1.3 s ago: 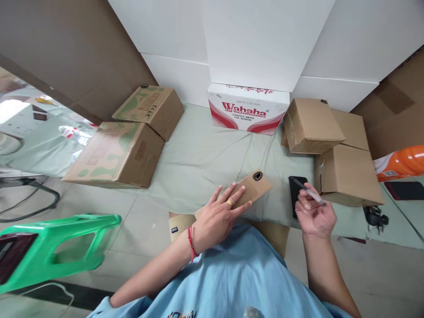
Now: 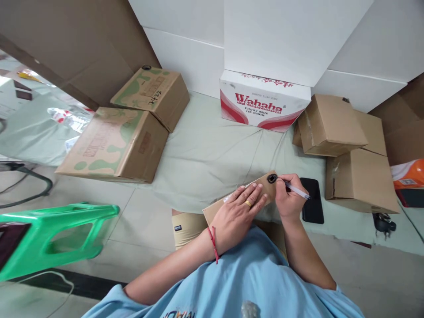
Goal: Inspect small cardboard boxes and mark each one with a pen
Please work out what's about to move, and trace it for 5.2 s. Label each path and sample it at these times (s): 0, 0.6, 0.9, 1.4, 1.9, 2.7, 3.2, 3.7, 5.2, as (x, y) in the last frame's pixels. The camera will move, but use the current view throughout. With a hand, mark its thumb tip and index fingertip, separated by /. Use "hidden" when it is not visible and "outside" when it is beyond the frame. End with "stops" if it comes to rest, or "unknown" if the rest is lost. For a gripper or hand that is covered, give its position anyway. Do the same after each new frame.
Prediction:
narrow plain brown cardboard box: (242, 198) (243, 199) (243, 199) (243, 199) (243, 199) (243, 200) (245, 196) (250, 199) (250, 210)
pen: (293, 187) (292, 192) (300, 193) (297, 191) (299, 195) (290, 193) (317, 192) (291, 203) (291, 203)
black smartphone: (312, 201) (312, 201) (312, 201) (312, 201) (312, 201) (312, 201) (312, 201) (310, 198) (254, 173)
left hand: (255, 213)/(267, 198) (254, 213)/(267, 198) (254, 213)/(267, 198) (254, 212)/(267, 198) (254, 212)/(267, 198) (255, 211)/(267, 197) (245, 208)/(263, 191) (248, 200)/(238, 179) (234, 214)/(227, 203)
right hand: (280, 178)/(277, 180) (277, 182)/(274, 184) (284, 183)/(281, 185) (284, 179)/(282, 179) (287, 183)/(284, 184) (279, 179)/(278, 180) (301, 186)/(299, 191) (304, 200)/(320, 196) (243, 188)/(264, 171)

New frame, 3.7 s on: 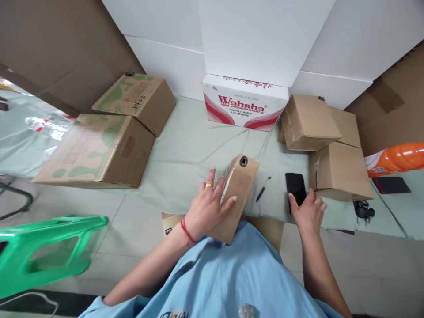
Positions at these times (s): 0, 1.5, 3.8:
narrow plain brown cardboard box: (236, 196) (236, 209) (307, 186)
black smartphone: (296, 192) (234, 173) (262, 189)
left hand: (233, 196)/(224, 178) (221, 211)/(216, 202) (292, 226)/(299, 205)
right hand: (290, 194)/(306, 189) (228, 185)/(246, 167) (337, 211)/(332, 208)

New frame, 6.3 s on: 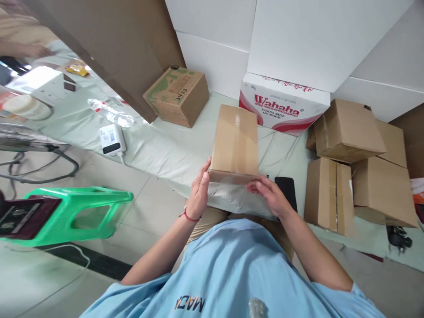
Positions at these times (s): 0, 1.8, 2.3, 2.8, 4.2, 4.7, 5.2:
larger green-printed cardboard box: (235, 144) (259, 170) (230, 167) (241, 185) (220, 175) (235, 181) (254, 178)
left hand: (206, 173)/(213, 159) (230, 186)/(230, 170) unknown
right hand: (258, 181)/(251, 179) (281, 204)/(281, 181) (264, 216)/(264, 195) unknown

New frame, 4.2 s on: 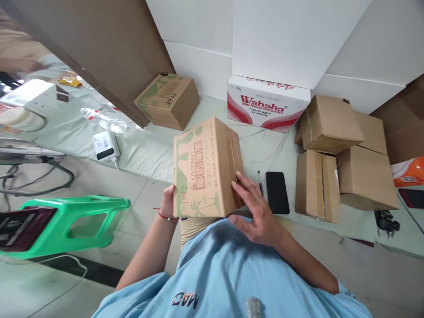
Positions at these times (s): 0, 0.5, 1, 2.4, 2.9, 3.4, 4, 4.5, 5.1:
pen: (260, 185) hidden hidden hidden (259, 180) (271, 174) (280, 163) (270, 164) (268, 164)
larger green-printed cardboard box: (207, 170) (223, 175) (241, 172) (232, 179) (205, 168) (209, 160) stops
right hand: (229, 220)/(233, 180) (266, 198)/(265, 167) (252, 206)/(252, 182) (264, 214)/(267, 178) (255, 188)/(256, 186) (267, 183)/(272, 188) (277, 171)/(276, 168) (260, 169)/(259, 168) (263, 170)/(263, 170)

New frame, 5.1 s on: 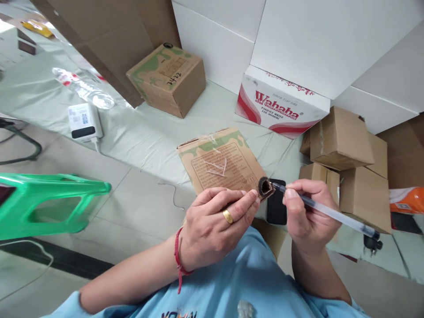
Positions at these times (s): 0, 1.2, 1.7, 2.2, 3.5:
pen: (323, 209) (327, 228) (338, 214) (262, 206) (273, 196)
black smartphone: (276, 203) (276, 203) (276, 203) (276, 203) (308, 219)
larger green-printed cardboard box: (224, 170) (224, 171) (223, 171) (249, 166) (277, 148)
left hand: (251, 211)/(261, 206) (251, 211)/(262, 206) (245, 212)/(259, 207) (239, 205)/(256, 211) (265, 183)/(277, 176)
right hand: (284, 191)/(282, 190) (280, 204)/(278, 205) (307, 191)/(305, 186) (260, 196)/(264, 201) (274, 212)/(292, 203)

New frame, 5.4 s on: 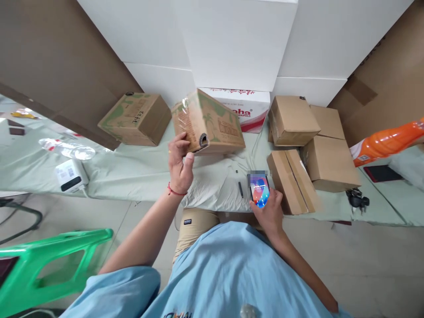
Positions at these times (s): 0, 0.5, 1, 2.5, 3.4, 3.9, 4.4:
larger green-printed cardboard box: (207, 125) (195, 144) hidden (93, 168) stops
green-printed cardboard box numbered 2422: (135, 118) (135, 118) (135, 118) (137, 115) (166, 147) (202, 151) (224, 158)
left hand: (191, 154)/(190, 144) (169, 150)/(175, 158) unknown
right hand: (253, 201)/(267, 188) (253, 199)/(266, 188) (253, 200)/(265, 188) (252, 200)/(266, 188) (252, 201)/(265, 188) (253, 199)/(265, 187) (237, 178)/(238, 172)

